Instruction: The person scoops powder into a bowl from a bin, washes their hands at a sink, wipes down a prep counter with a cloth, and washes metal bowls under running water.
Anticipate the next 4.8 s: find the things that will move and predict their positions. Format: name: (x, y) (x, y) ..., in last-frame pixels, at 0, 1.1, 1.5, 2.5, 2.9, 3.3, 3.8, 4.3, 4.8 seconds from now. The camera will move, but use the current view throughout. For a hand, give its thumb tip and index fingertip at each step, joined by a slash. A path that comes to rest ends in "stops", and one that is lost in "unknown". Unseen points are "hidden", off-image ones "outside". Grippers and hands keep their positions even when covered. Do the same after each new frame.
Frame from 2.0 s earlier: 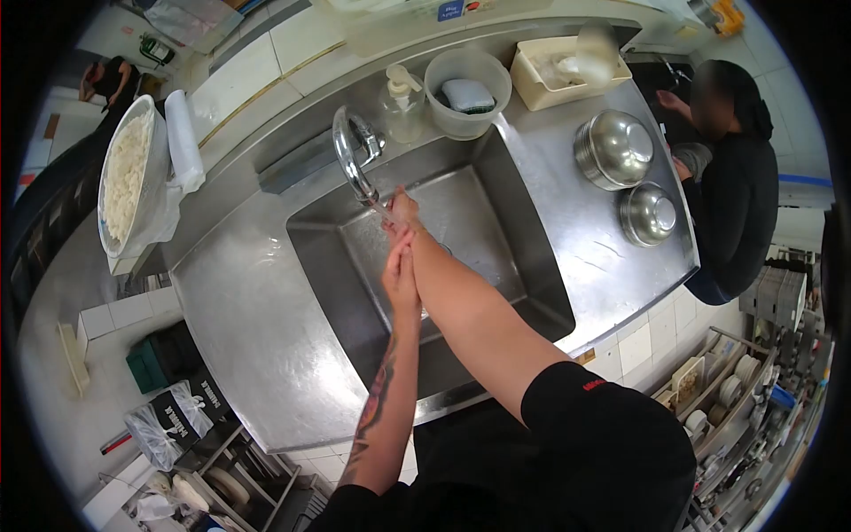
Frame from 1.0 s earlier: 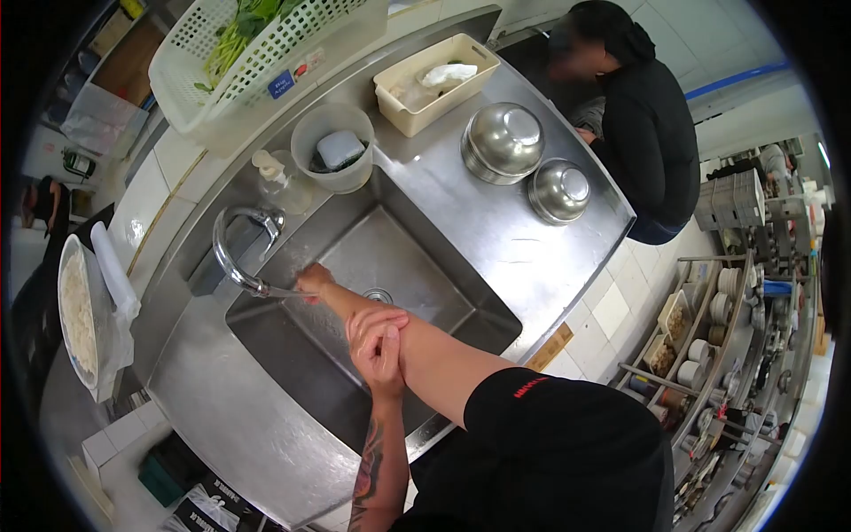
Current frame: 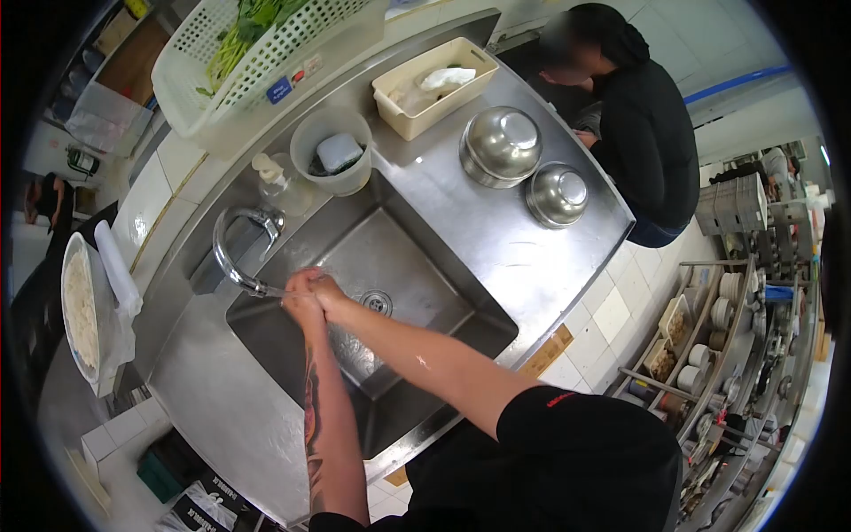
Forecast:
left hand: (311, 275)/(320, 274) (272, 276)/(277, 265) (329, 279)/(297, 259) (388, 332)/(397, 335) (385, 392)/(399, 379) (376, 413)/(370, 392) (310, 436)/(274, 406) (314, 442)/(283, 418) (315, 443)/(283, 416)
right hand: (302, 279)/(299, 285) (319, 299)/(316, 275) (421, 335)/(422, 325) (384, 359)/(385, 355) (433, 426)/(417, 416) (559, 476)/(560, 471) outside outside outside/(486, 530)

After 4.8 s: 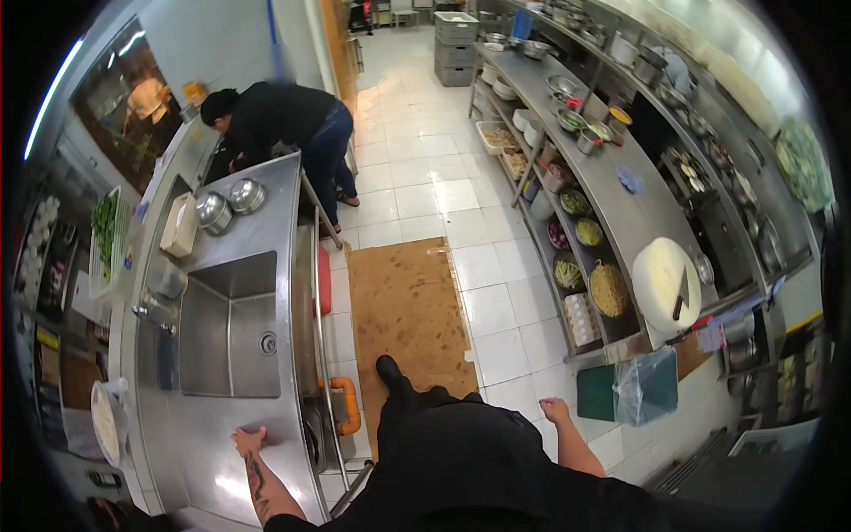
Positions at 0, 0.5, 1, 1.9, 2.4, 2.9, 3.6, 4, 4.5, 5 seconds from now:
left hand: (265, 428)/(237, 425) (262, 425)/(246, 427) (261, 420)/(246, 421) (263, 426)/(250, 428) (268, 418)/(255, 422) (262, 421)/(247, 424) (252, 391)/(242, 401) (257, 335)/(253, 343) (210, 340)/(211, 344) (188, 337)/(192, 331)
right hand: (541, 400)/(542, 399) (542, 433)/(538, 427) (543, 425)/(538, 421) (530, 377)/(531, 377) (480, 314)/(482, 314) (449, 302)/(457, 302) (281, 207)/(280, 210) (217, 256)/(208, 253) (214, 263)/(203, 258) (210, 259)/(202, 251)

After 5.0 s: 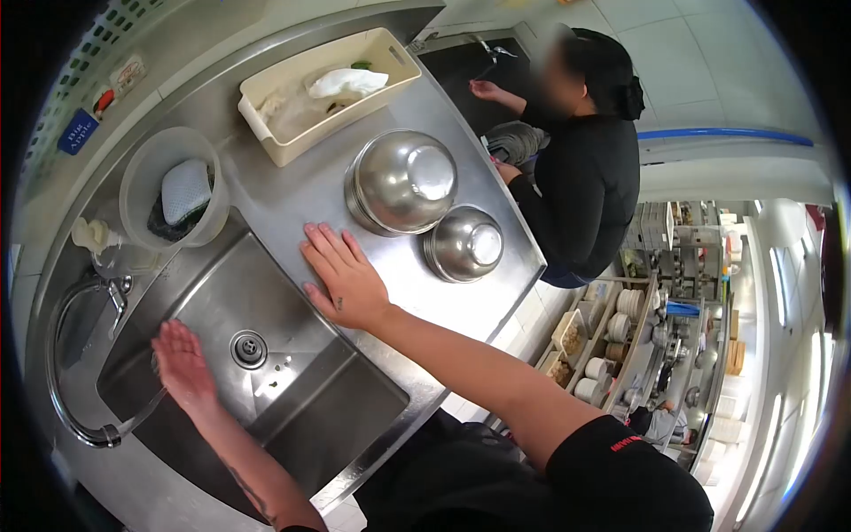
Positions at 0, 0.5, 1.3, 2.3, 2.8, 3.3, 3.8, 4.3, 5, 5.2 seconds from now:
blue cleaning cloth: (575, 487) (575, 487) (575, 487) (575, 487) (575, 487) (575, 487) (573, 485) (547, 531) (542, 523) (555, 512)
left hand: (152, 341)/(163, 320) (175, 339)/(182, 344) (154, 368)/(164, 349) (248, 429)/(237, 418) (410, 447)/(393, 439) (550, 405)/(550, 398) (570, 491)/(572, 491) stops
right hand: (312, 285)/(310, 241) (316, 285)/(311, 249) (157, 353)/(165, 377) (422, 492)/(417, 480) (473, 510)/(474, 504) (528, 513)/(520, 516) (578, 487)/(579, 486) (545, 528)/(546, 529) (548, 523)/(548, 524) (560, 512)/(559, 513)

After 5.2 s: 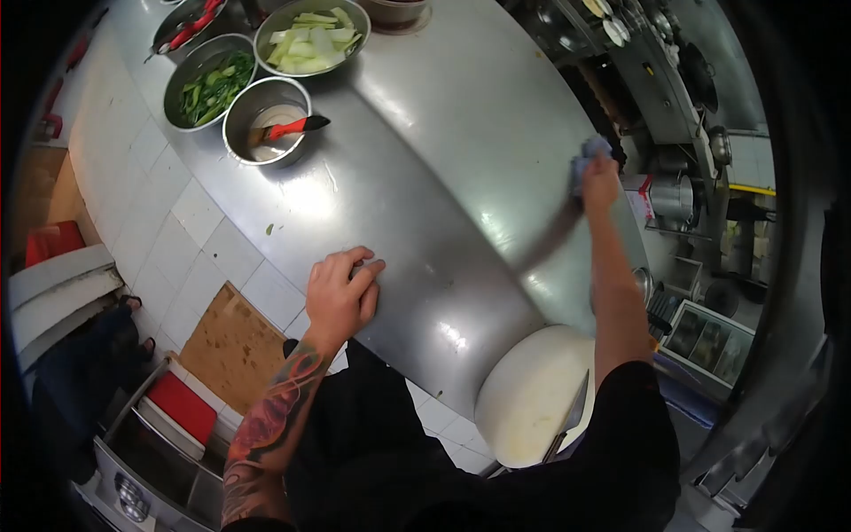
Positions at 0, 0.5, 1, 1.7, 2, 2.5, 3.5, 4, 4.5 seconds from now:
blue cleaning cloth: (589, 164) (550, 228) (514, 45) (506, 56) (459, 78) (481, 103) (442, 134) (383, 129) (397, 94)
left hand: (367, 278)/(378, 264) (344, 265)/(351, 254) (342, 268)/(348, 252) (337, 264)/(344, 249) (338, 265)/(344, 250) (338, 264)/(344, 248) (336, 265)/(343, 252) (273, 228)/(259, 213) (243, 128)/(237, 135)
right hand: (594, 156)/(598, 157) (557, 225)/(563, 206) (518, 48)/(515, 28) (504, 46)/(514, 26) (465, 62)/(456, 47) (475, 119)/(485, 86) (472, 119)/(451, 108) (386, 157)/(373, 129) (388, 118)/(395, 92)

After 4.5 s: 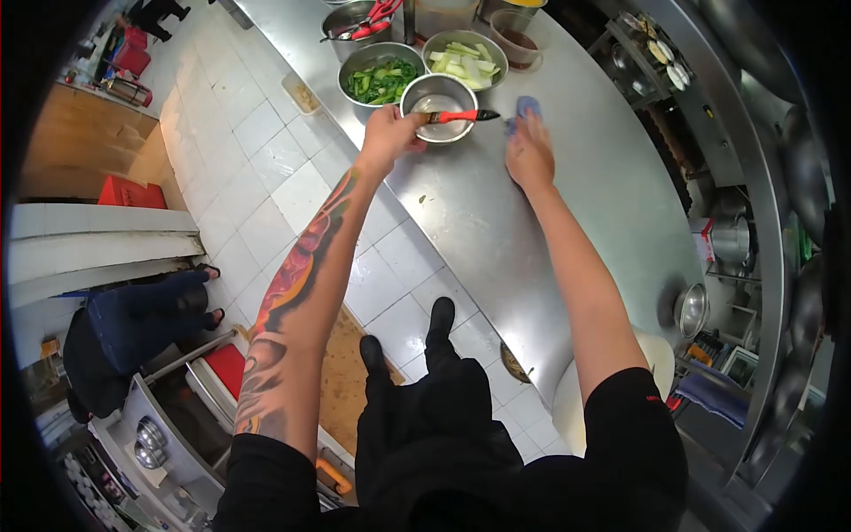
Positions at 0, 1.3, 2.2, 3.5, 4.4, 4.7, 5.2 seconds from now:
blue cleaning cloth: (525, 117) (357, 287) (586, 275) (618, 342) (556, 290) (558, 284) hidden
small steel pot with red basting brush: (439, 109) (426, 119) stops
shiny steel mixing bowl: (691, 310) (691, 310) (691, 310) (691, 310) (687, 308) (688, 304) (537, 369)
left hand: (423, 113)/(414, 118) (412, 128)/(412, 132) (315, 440)/(318, 444) (279, 404)/(281, 406) (424, 401)/(424, 395) (578, 337)/(589, 318) (434, 429)/(433, 415)
right hand: (518, 134)/(524, 115) (368, 286)/(351, 274) (601, 270)/(596, 245) (643, 363)/(634, 351) (683, 291)/(687, 287) (683, 313)/(680, 312) (577, 347)/(595, 319)

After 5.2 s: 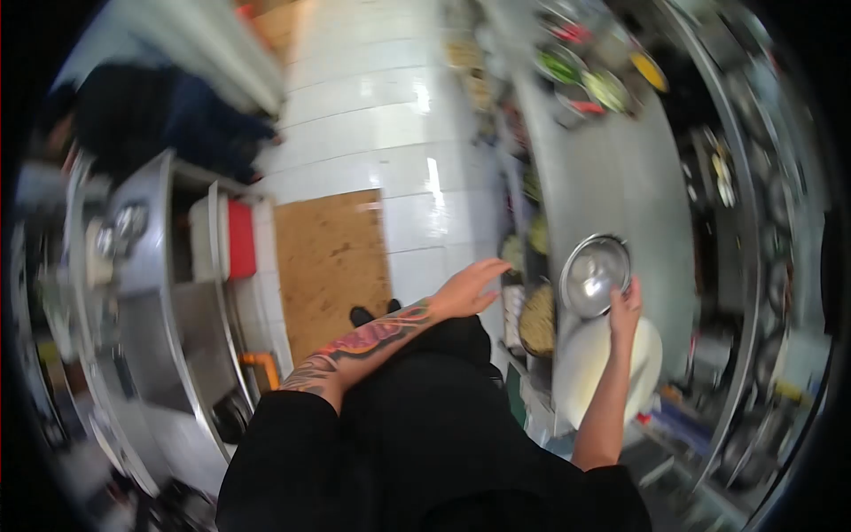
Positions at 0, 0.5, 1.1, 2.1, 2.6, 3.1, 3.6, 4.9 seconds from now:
shiny steel mixing bowl: (594, 274) (178, 364) (167, 375) (144, 355) (138, 357) (145, 357) (137, 360) (136, 357)
shiny steel mixing bowl: hidden (193, 347) (178, 368) (170, 370) stops
left hand: (497, 291)/(513, 268) (192, 364)/(188, 371) (180, 385)/(179, 390) (152, 363)/(150, 366) (153, 362)/(149, 366) (149, 364)/(147, 370) (143, 366)/(140, 372) (134, 351)/(140, 352)
right hand: (615, 287)/(631, 273) (191, 334)/(186, 318) (128, 358)/(121, 349) (153, 338)/(156, 333) (150, 348)/(154, 345) (170, 345)/(174, 346) (161, 353)/(166, 350) (128, 349)/(133, 353)

